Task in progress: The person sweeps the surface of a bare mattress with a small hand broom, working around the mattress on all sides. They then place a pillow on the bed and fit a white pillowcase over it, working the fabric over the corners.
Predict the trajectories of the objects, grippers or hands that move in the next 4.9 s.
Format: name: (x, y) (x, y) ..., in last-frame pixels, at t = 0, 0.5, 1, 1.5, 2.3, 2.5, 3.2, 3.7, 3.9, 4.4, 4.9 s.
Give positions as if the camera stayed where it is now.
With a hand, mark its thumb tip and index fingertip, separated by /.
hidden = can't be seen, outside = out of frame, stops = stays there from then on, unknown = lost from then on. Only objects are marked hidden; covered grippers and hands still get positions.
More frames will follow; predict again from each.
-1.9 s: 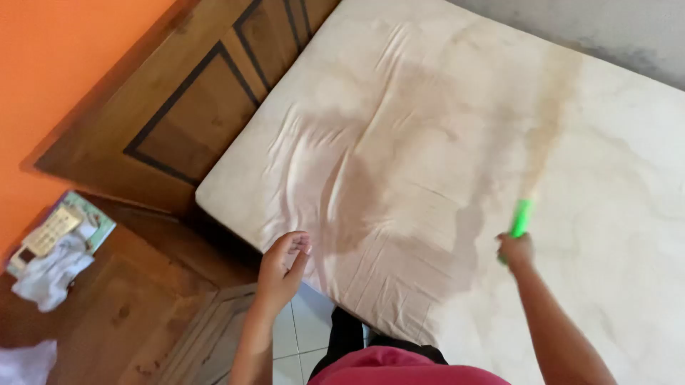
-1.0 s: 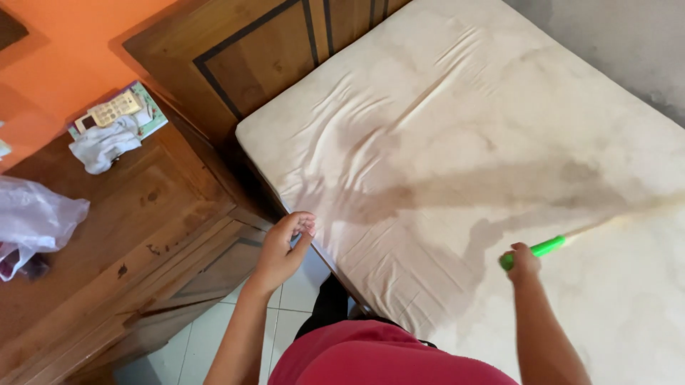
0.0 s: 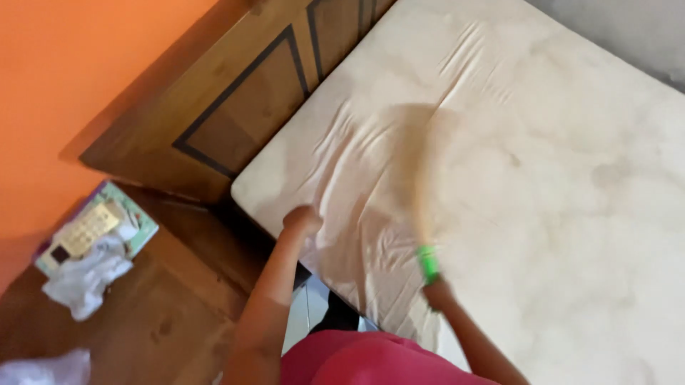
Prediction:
straw hand broom with green handle: (423, 209) (537, 210) (547, 233) (381, 202) (320, 259) (430, 174) (325, 228) (395, 265) outside (383, 311) (572, 371)
left hand: (326, 200)/(321, 199) (334, 210)/(326, 208) (326, 207)/(324, 206) (327, 199)/(326, 196) (330, 183)/(327, 187) (335, 176)/(330, 183) (327, 192)/(323, 197) (370, 249)/(364, 253) (392, 270)/(385, 271) (463, 335)/(453, 333) (504, 333)/(491, 330)
right hand: (427, 286)/(430, 282) (510, 332)/(526, 329) (545, 350)/(563, 347) (420, 277)/(422, 267) (405, 302)/(399, 288) (466, 257)/(475, 248) (399, 288)/(395, 277) (402, 358)/(415, 357) outside outside outside

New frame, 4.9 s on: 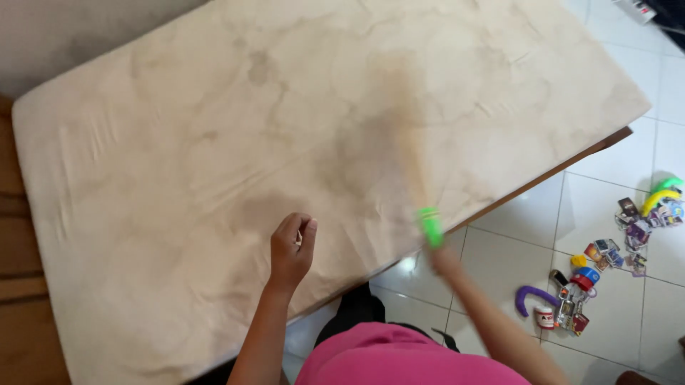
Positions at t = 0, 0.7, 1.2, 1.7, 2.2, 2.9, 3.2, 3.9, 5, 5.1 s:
straw hand broom with green handle: (414, 166) (510, 136) (514, 150) (392, 177) (559, 68) (570, 65) (390, 132) (369, 80) (475, 33) (505, 22)
left hand: (314, 220)/(311, 227) (323, 153)/(319, 160) (371, 105)/(366, 113) (446, 66)/(439, 74) (448, 46)/(441, 55) (430, 44)/(425, 53) (444, 16)/(438, 25) (417, 7)/(410, 15) (399, 12)/(395, 21) (390, 22)/(385, 31)
right hand: (424, 245)/(428, 239) (478, 193)/(476, 206) (518, 211)/(526, 223) (454, 188)/(462, 179) (529, 122)/(526, 139) (539, 100)/(530, 115) (449, 137)/(457, 132) (429, 108)/(438, 107) (482, 80)/(487, 83) (493, 56)/(498, 77)

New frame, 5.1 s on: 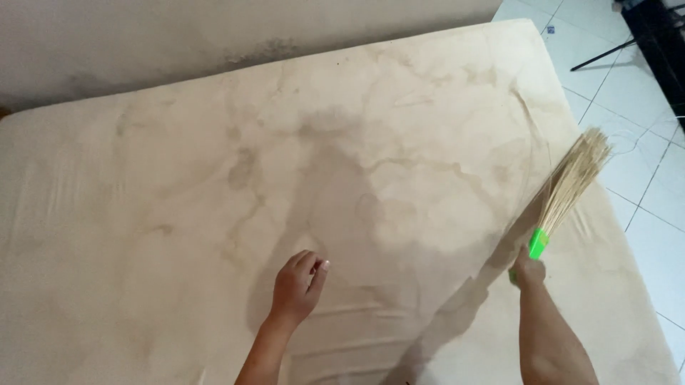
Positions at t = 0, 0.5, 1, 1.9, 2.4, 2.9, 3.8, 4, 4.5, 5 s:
straw hand broom with green handle: (557, 209) (278, 278) (580, 293) outside (306, 365) (504, 294) (428, 228) (272, 287) (413, 184) (202, 319)
left hand: (327, 263)/(320, 267) (325, 266)/(321, 267) (284, 312)/(278, 313) outside outside outside outside outside (118, 355)/(115, 359) (84, 318)/(82, 320)
right hand: (523, 243)/(523, 266) (382, 318)/(378, 312) (521, 322)/(525, 328) outside outside (448, 326)/(453, 332) (390, 270)/(387, 273) (343, 344)/(343, 335) (389, 233)/(391, 238) (272, 314)/(269, 307)

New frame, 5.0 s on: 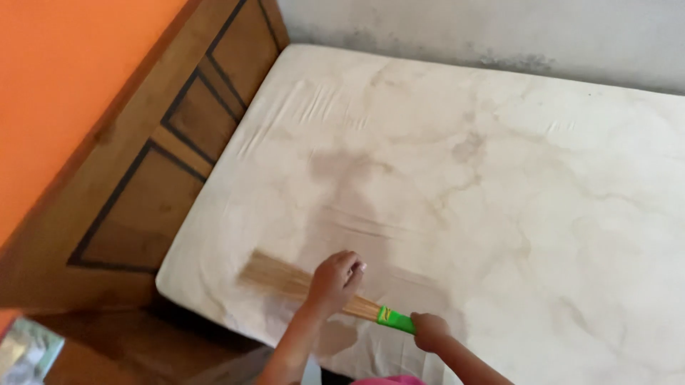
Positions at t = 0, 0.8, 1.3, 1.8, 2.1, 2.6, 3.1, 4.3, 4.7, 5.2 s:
straw hand broom with green handle: (348, 304) (336, 227) (553, 170) (298, 241) (479, 127) (326, 183) (356, 140) (317, 242) (357, 160) (326, 313)
left hand: (362, 267)/(357, 268) (303, 228)/(299, 229) (317, 224)/(313, 226) (302, 204)/(297, 208) (286, 212)/(282, 214) (280, 195)/(276, 199) (269, 190)/(266, 194) (263, 208)/(260, 209) (255, 244)/(251, 245) (247, 300)/(244, 300)
right hand: (420, 333)/(415, 324) (392, 285)/(391, 278) (493, 208)/(498, 212) (389, 252)/(384, 247) (449, 166)/(451, 166) (387, 233)/(389, 231) (383, 190)/(387, 190) (382, 267)/(385, 265) (419, 221)/(427, 211) (409, 324)/(404, 318)

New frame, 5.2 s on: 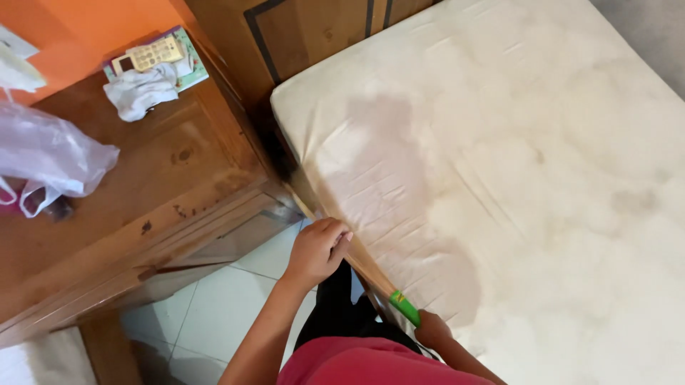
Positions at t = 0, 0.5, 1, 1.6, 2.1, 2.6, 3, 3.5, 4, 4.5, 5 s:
straw hand broom with green handle: (361, 262) (490, 180) (362, 211) (384, 275) (606, 306) (368, 350) (670, 381) (398, 368) (511, 343) outside outside
left hand: (348, 237)/(346, 235) (315, 291)/(310, 291) (268, 338)/(265, 341) outside outside outside outside outside outside outside outside
right hand: (420, 328)/(419, 319) (446, 236)/(448, 241) (419, 295)/(421, 280) (411, 356)/(417, 345) (534, 366)/(542, 367) outside outside outside outside outside outside

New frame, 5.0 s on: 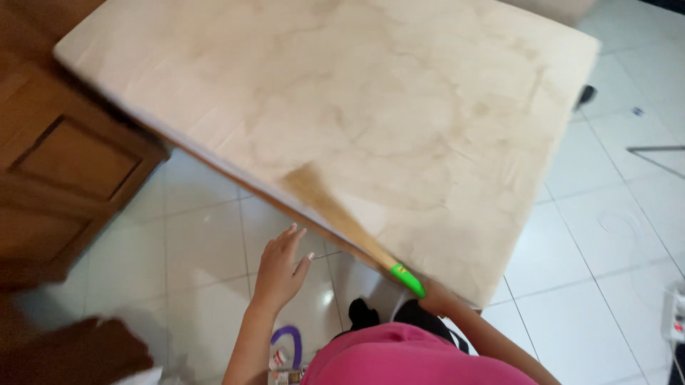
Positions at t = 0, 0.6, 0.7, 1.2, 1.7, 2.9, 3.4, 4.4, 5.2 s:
straw hand broom with green handle: (359, 235) (550, 237) (478, 207) (609, 203) (485, 241) (493, 155) (555, 110) (478, 141) (484, 149)
left hand: (311, 255)/(302, 230) (421, 237)/(423, 216) (441, 236)/(441, 215) (530, 246)/(527, 225) (547, 218)/(543, 201) (557, 124)/(549, 110) (535, 122)/(527, 108) (538, 101)/(527, 88) (553, 61)/(540, 49)
right hand: (421, 298)/(418, 286) (512, 293)/(509, 311) (486, 289)/(497, 294) (584, 236)/(579, 256) (550, 277)/(561, 267) (562, 195)/(569, 194) (566, 160)/(569, 179) (555, 174)/(561, 173) (545, 140)/(543, 129)

